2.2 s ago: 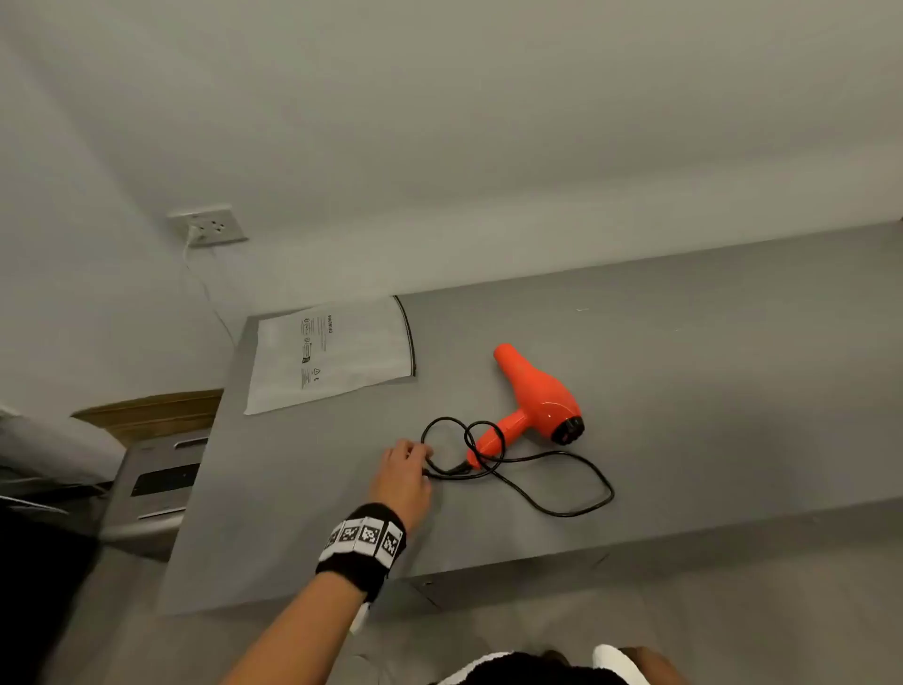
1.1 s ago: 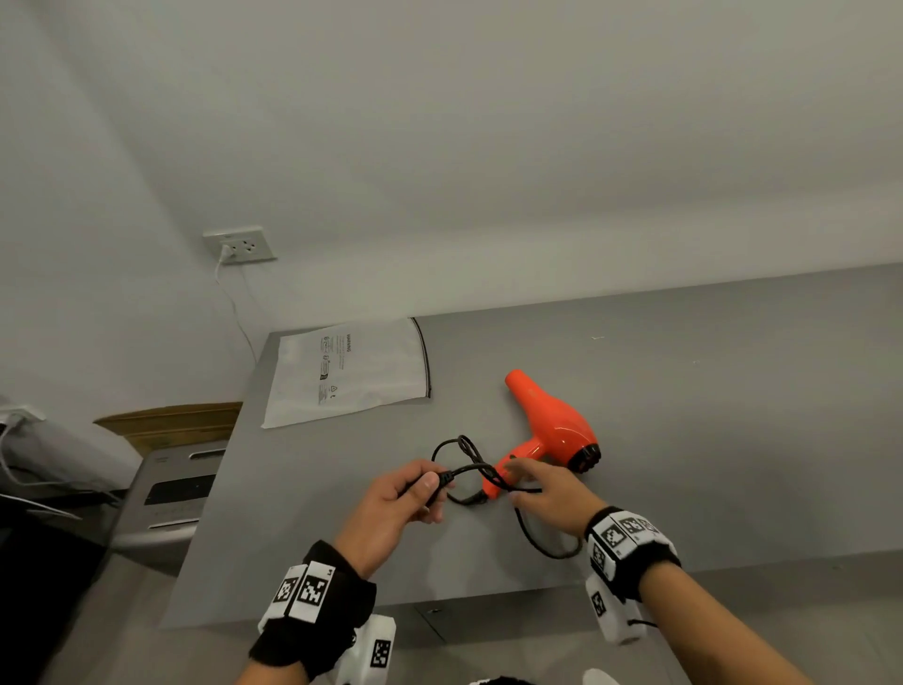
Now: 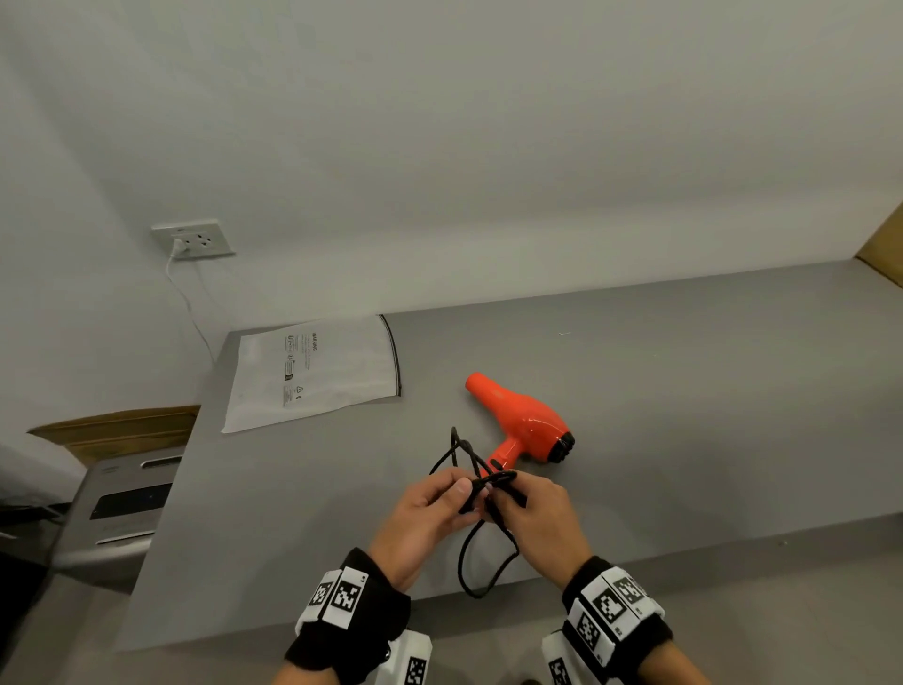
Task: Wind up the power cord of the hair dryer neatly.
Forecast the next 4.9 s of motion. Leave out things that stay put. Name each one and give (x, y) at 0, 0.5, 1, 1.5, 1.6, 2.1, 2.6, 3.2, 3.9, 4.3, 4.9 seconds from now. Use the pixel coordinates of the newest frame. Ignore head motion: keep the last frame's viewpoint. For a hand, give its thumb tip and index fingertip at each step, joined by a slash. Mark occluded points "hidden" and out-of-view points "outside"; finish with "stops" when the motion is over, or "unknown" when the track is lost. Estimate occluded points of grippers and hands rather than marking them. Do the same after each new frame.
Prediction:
black power cord: (480, 501) (477, 509) (467, 501) (427, 457) (427, 453) (449, 441) (441, 468) (365, 417) (456, 356) (458, 367) (428, 381)
left hand: (466, 482)/(486, 491) (458, 492)/(463, 495) (456, 477)/(486, 476) (436, 476)/(432, 499) (427, 480)/(424, 496) (448, 499)/(453, 498) (404, 434)/(412, 442) (302, 329)/(327, 342) (403, 410)/(405, 426) (401, 404)/(405, 435) (433, 379)/(435, 402)
right hand: (493, 490)/(481, 499) (503, 470)/(492, 478) (477, 475)/(470, 476) (549, 437)/(543, 447) (571, 421)/(564, 433) (498, 393)/(486, 398) (434, 476)/(444, 494) (501, 457)/(510, 480) (552, 292)/(549, 326) (571, 312)/(566, 323) (465, 356)/(465, 372)

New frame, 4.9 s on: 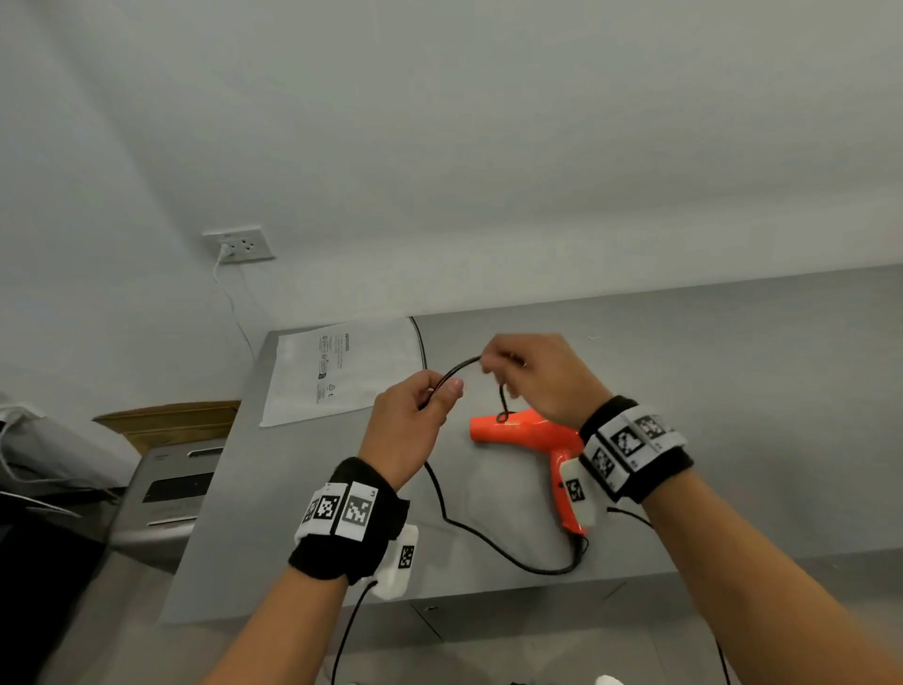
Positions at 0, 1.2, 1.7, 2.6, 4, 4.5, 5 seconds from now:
orange hair dryer: (547, 435) (460, 513) (436, 522) (447, 512) (453, 509) (458, 513) (454, 500)
black power cord: (451, 381) (504, 366) (488, 442) (463, 439) (460, 420) (492, 423) (477, 419)
left hand: (456, 379)/(457, 401) (454, 372)/(474, 399) (470, 385)/(493, 371) (464, 382)/(464, 347) (472, 389)/(485, 372) (493, 383)/(490, 423) (461, 392)/(468, 416)
right hand: (487, 357)/(487, 373) (545, 367)/(556, 385) (469, 438)/(468, 435) (472, 466)/(490, 476) (470, 485)/(475, 489) (491, 419)/(506, 420) (533, 417)/(530, 435)

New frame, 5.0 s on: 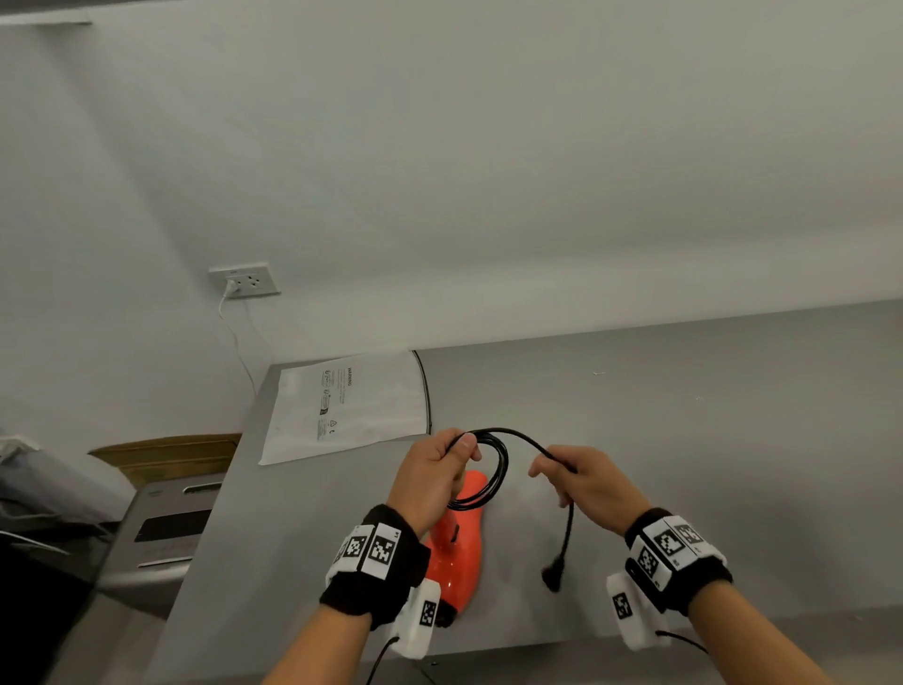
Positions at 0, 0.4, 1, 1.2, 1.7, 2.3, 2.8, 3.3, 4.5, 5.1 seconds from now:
orange hair dryer: (459, 554) (458, 552) (463, 551) (464, 552) (459, 555) (467, 548) (467, 550) (470, 552) (476, 537) (466, 547)
black power cord: (483, 465) (481, 460) (488, 450) (492, 453) (468, 460) (482, 458) (479, 458) (476, 456) (493, 436) (480, 450)
left hand: (466, 437)/(474, 463) (457, 430)/(465, 456) (467, 428)/(472, 459) (473, 432)/(476, 463) (453, 426)/(457, 453) (460, 421)/(465, 447) (465, 422)/(470, 447) (452, 416)/(459, 440) (469, 402)/(484, 424) (480, 440)/(489, 436)
right hand: (540, 462)/(536, 481) (572, 517)/(579, 534) (492, 450)/(492, 451) (486, 462)/(481, 440) (557, 471)/(563, 499) (529, 443)/(523, 446) (487, 477)/(499, 472) (498, 514)/(500, 502) (488, 475)/(502, 493) (498, 433)/(517, 416)

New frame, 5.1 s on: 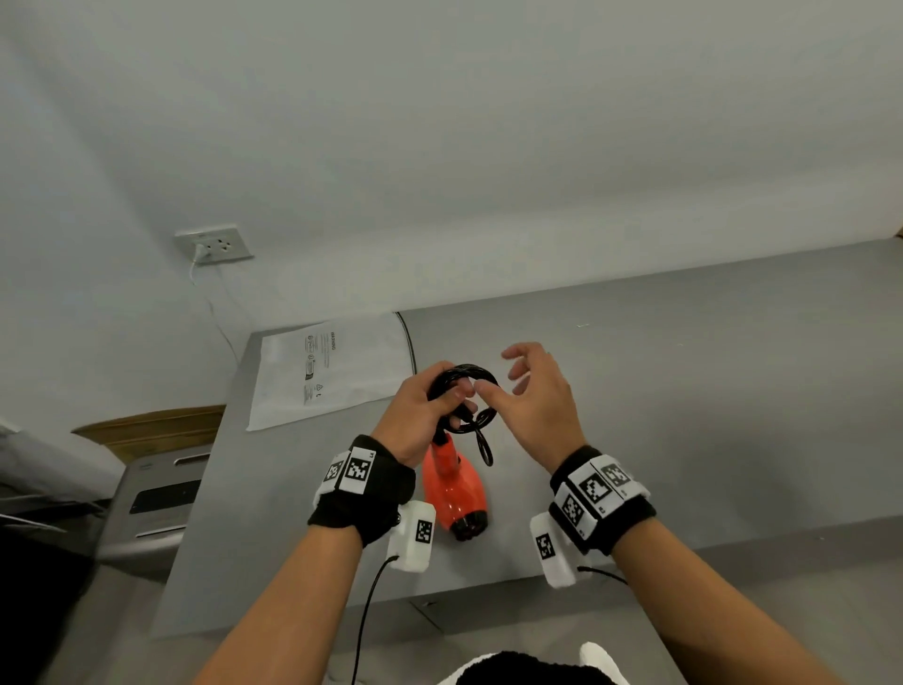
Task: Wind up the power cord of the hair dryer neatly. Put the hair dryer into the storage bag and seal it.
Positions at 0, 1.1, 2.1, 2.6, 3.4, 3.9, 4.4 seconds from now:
orange hair dryer: (454, 490) (458, 486) (468, 484) (478, 478) (507, 491) (510, 493) (498, 494)
black power cord: (464, 398) (478, 398) (500, 390) (503, 388) (592, 433) (593, 449) (585, 444)
left hand: (464, 388)/(473, 384) (471, 385)/(481, 386) (483, 378)/(489, 358) (478, 374)/(493, 357) (502, 493)/(490, 452) (505, 481)/(492, 456) unknown
right hand: (481, 381)/(499, 363) (491, 365)/(485, 374) (528, 374)/(518, 365) (527, 383)/(515, 374) (592, 447)/(583, 436) (605, 478)/(611, 475) unknown

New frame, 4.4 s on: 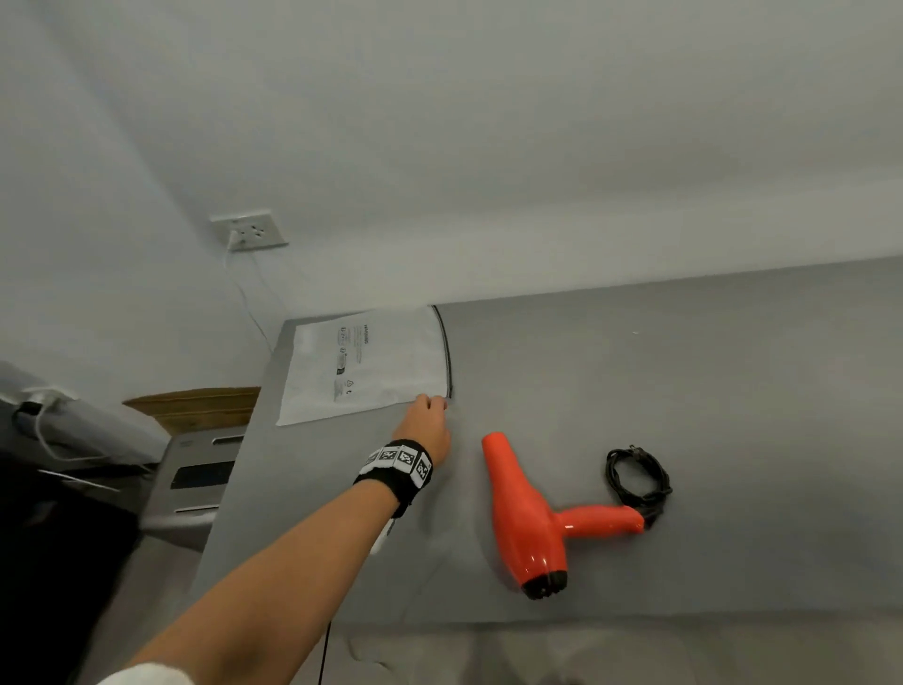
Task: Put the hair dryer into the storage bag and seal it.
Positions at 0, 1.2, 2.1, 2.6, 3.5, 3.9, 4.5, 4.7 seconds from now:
translucent zip storage bag: hidden hidden (469, 479) (460, 478) (497, 491) (485, 492) (474, 471) (425, 467)

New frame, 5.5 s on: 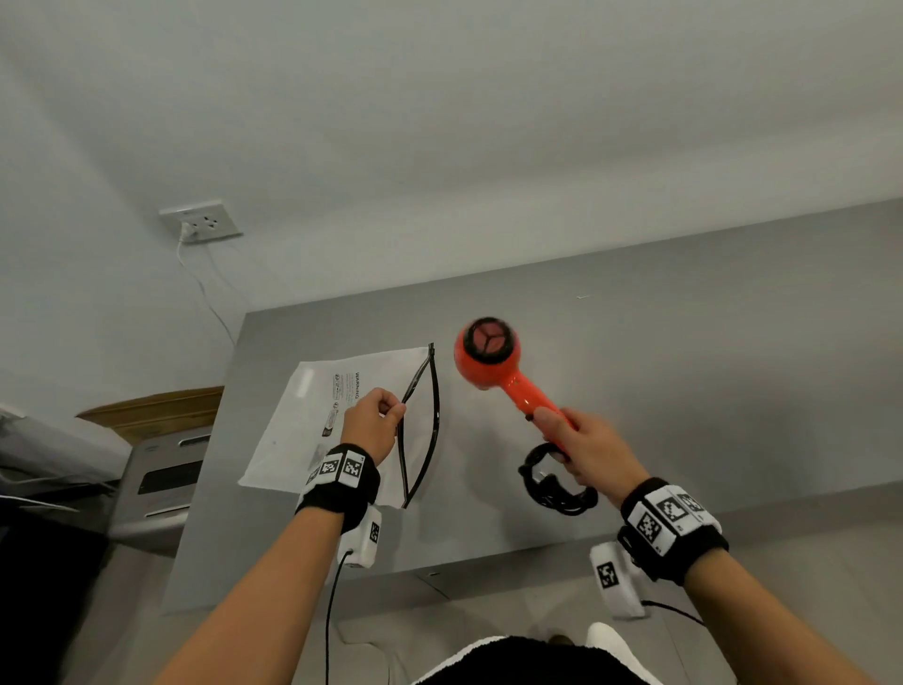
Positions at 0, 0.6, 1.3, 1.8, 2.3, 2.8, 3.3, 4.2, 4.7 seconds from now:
orange hair dryer: (501, 367) (475, 403) (462, 418) (470, 427) (496, 438) (520, 359) (534, 346) (630, 319) hidden
black power cord: (556, 480) (524, 518) (516, 536) (518, 542) (513, 522) (538, 461) (547, 445) hidden hidden
translucent zip storage bag: (341, 421) (386, 388) (402, 435) (411, 447) (424, 406) (491, 349) (508, 346) (584, 358) (546, 409)
left hand: (401, 404)/(401, 409) (441, 371)/(444, 374) (431, 337)/(433, 333) (434, 347)/(432, 371) (498, 364)/(493, 376) (509, 437)/(494, 432) (495, 444)/(483, 440) (547, 490)/(537, 504) (571, 373)/(564, 304)
right hand: (538, 409)/(545, 440) (513, 427)/(507, 474) (489, 433)/(490, 477) (482, 471)/(483, 467) (487, 441)/(486, 448) (539, 401)/(540, 412) (553, 394)/(561, 408) (578, 380)/(585, 379) unknown

